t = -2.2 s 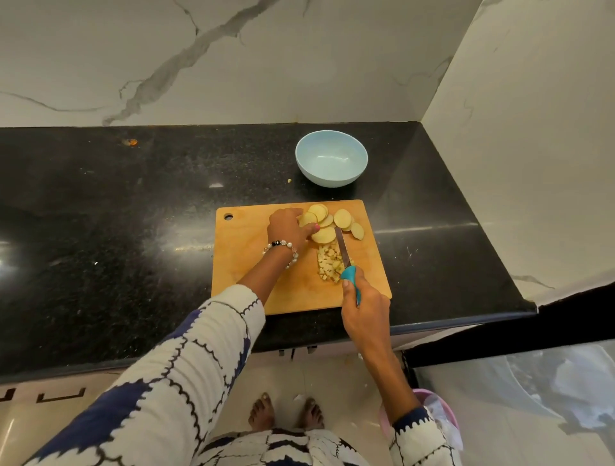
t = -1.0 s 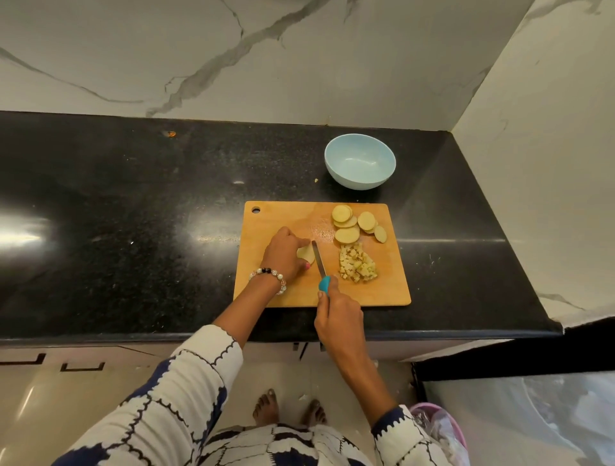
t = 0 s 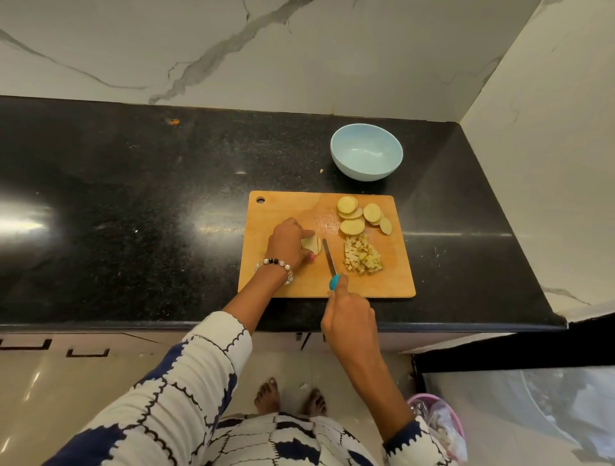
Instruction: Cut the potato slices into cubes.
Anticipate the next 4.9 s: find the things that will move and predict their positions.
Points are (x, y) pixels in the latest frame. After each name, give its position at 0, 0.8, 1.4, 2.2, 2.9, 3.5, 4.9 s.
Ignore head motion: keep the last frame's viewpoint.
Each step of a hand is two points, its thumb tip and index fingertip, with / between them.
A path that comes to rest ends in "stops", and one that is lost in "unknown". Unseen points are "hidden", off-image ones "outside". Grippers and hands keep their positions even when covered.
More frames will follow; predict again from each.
knife with blue handle: (333, 275) (325, 283) (322, 260) (326, 281) (317, 259) (324, 265) (313, 259)
left hand: (314, 253)/(310, 228) (313, 251)/(308, 225) (311, 252)/(306, 226) (311, 252)/(304, 228) (313, 254)/(306, 232) (307, 251)/(300, 231) (306, 252)/(300, 237)
right hand: (332, 288)/(347, 261) (324, 307)/(337, 273) (321, 272)/(334, 248) (326, 296)/(339, 267) (319, 280)/(331, 247) (323, 278)/(337, 252) (314, 272)/(328, 246)

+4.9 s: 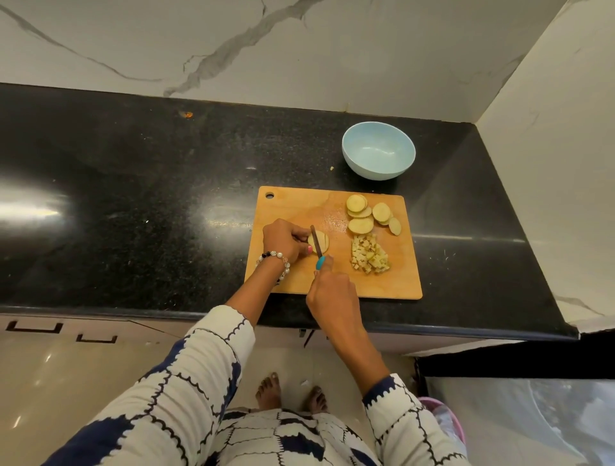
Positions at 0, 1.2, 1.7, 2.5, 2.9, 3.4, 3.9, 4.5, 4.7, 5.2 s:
knife with blue handle: (320, 257) (350, 271) (335, 268) (338, 277) (337, 269) (329, 271) (329, 285) (330, 267) (347, 273) (325, 269)
left hand: (313, 249)/(307, 234) (329, 246)/(323, 226) (325, 252)/(320, 229) (325, 253)/(319, 232) (324, 251)/(318, 229) (319, 248)/(317, 226) (322, 250)/(316, 230) (320, 250)/(314, 227) (320, 250)/(315, 226) (315, 254)/(312, 232)
right hand: (320, 269)/(335, 244) (347, 284)/(360, 264) (333, 281)/(348, 258) (332, 302)/(350, 273) (334, 284)/(351, 262) (327, 286)/(344, 262) (324, 327)/(341, 292) (326, 284)/(345, 259) (343, 290)/(362, 268) (322, 283)/(339, 259)

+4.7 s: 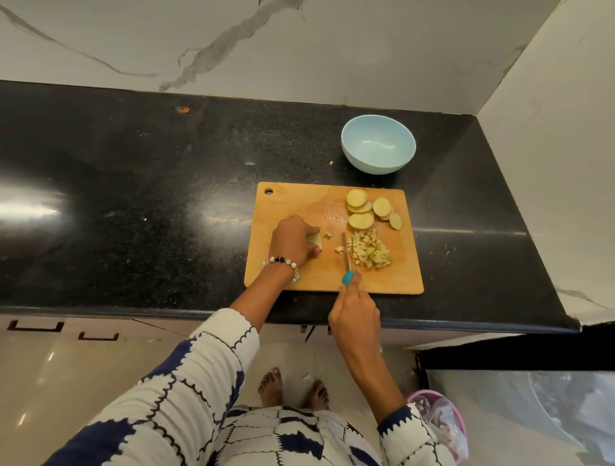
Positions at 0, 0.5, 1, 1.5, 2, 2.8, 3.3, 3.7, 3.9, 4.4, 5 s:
knife with blue handle: (348, 269) (326, 265) (325, 277) (330, 281) (328, 272) (347, 268) (320, 259) (324, 282) (326, 278) (325, 269) (319, 266)
left hand: (320, 246)/(315, 222) (315, 250)/(312, 228) (317, 246)/(310, 228) (317, 246)/(310, 227) (318, 248)/(310, 229) (317, 250)/(310, 229) (314, 246)/(306, 229) stops
right hand: (344, 286)/(363, 264) (322, 279)/(340, 255) (321, 301)/(339, 273) (329, 298)/(345, 271) (326, 289)/(343, 264) (341, 286)/(362, 264) (319, 274)/(334, 250) (321, 323)/(335, 294) (322, 301)/(338, 272) (323, 286)/(340, 260) (317, 281)/(333, 256)

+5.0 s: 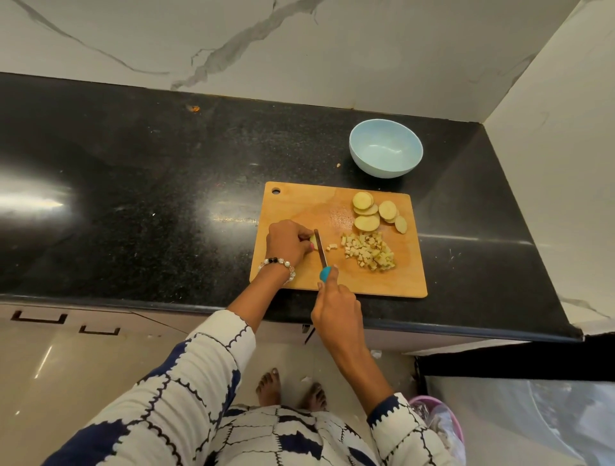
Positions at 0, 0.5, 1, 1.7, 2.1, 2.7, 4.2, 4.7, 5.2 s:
knife with blue handle: (325, 266) (321, 263) (334, 276) (346, 268) (351, 267) (402, 259) (350, 251) (341, 256) (333, 261)
oval potato slice: (367, 222) (367, 222) (367, 222) (367, 222) (367, 222) (368, 220) (317, 234) (319, 241) (318, 239)
left hand: (315, 243)/(309, 232) (315, 242)/(309, 233) (313, 242)/(308, 232) (302, 236)/(301, 226) (307, 234)/(304, 226) (368, 223)/(363, 215) (307, 223)/(308, 223) (323, 248)/(315, 223) (326, 252)/(318, 221)
right hand: (322, 280)/(339, 257) (319, 284)/(335, 254) (331, 293)/(349, 267) (340, 289)/(362, 266) (347, 287)/(367, 263) (406, 267)/(400, 262) (352, 258)/(345, 264) (340, 266)/(348, 251) (330, 273)/(346, 253)

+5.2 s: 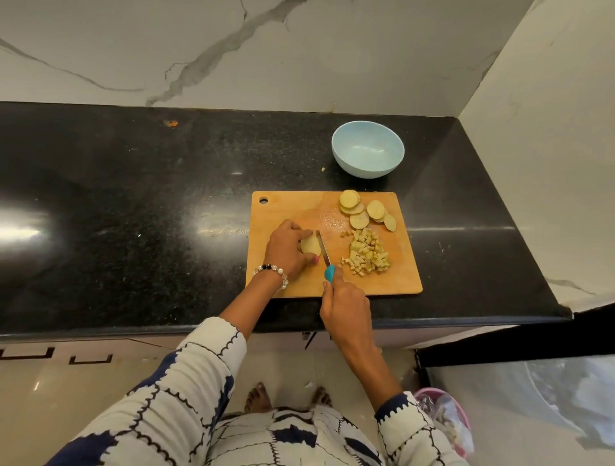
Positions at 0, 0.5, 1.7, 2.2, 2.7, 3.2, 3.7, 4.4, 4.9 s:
knife with blue handle: (328, 265) (325, 267) (331, 277) (342, 276) (345, 280) (337, 264) (328, 268) (324, 265) (322, 264)
right hand: (325, 278)/(339, 257) (322, 283)/(338, 257) (327, 303)/(342, 279) (339, 292)/(354, 274) (341, 294)/(356, 278) (334, 280)/(348, 260) (327, 283)/(340, 262) (322, 283)/(337, 257) (320, 282)/(336, 256)

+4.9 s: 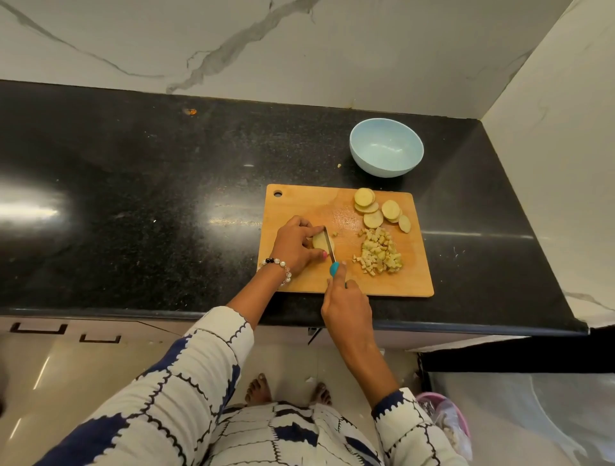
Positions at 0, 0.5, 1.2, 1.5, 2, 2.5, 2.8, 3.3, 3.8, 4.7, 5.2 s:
knife with blue handle: (333, 261) (342, 288) (331, 260) (339, 286) (329, 255) (337, 288) (331, 256) (331, 277) (327, 257) (369, 262) (352, 263)
left hand: (328, 253)/(321, 223) (327, 253)/(320, 223) (324, 252)/(319, 225) (324, 252)/(318, 225) (320, 250)/(316, 226) (320, 250)/(315, 226) (316, 247)/(313, 229) (317, 247)/(313, 231) (314, 244)/(311, 232) (344, 238)/(313, 218) (332, 246)/(326, 225)
right hand: (331, 279)/(348, 254) (338, 305)/(352, 280) (330, 280)/(345, 252) (338, 301)/(352, 275) (329, 269)/(342, 246) (338, 303)/(350, 276) (332, 271)/(343, 247) (331, 298)/(344, 266) (327, 269)/(339, 247) (369, 272)/(378, 257) (351, 276)/(362, 256)

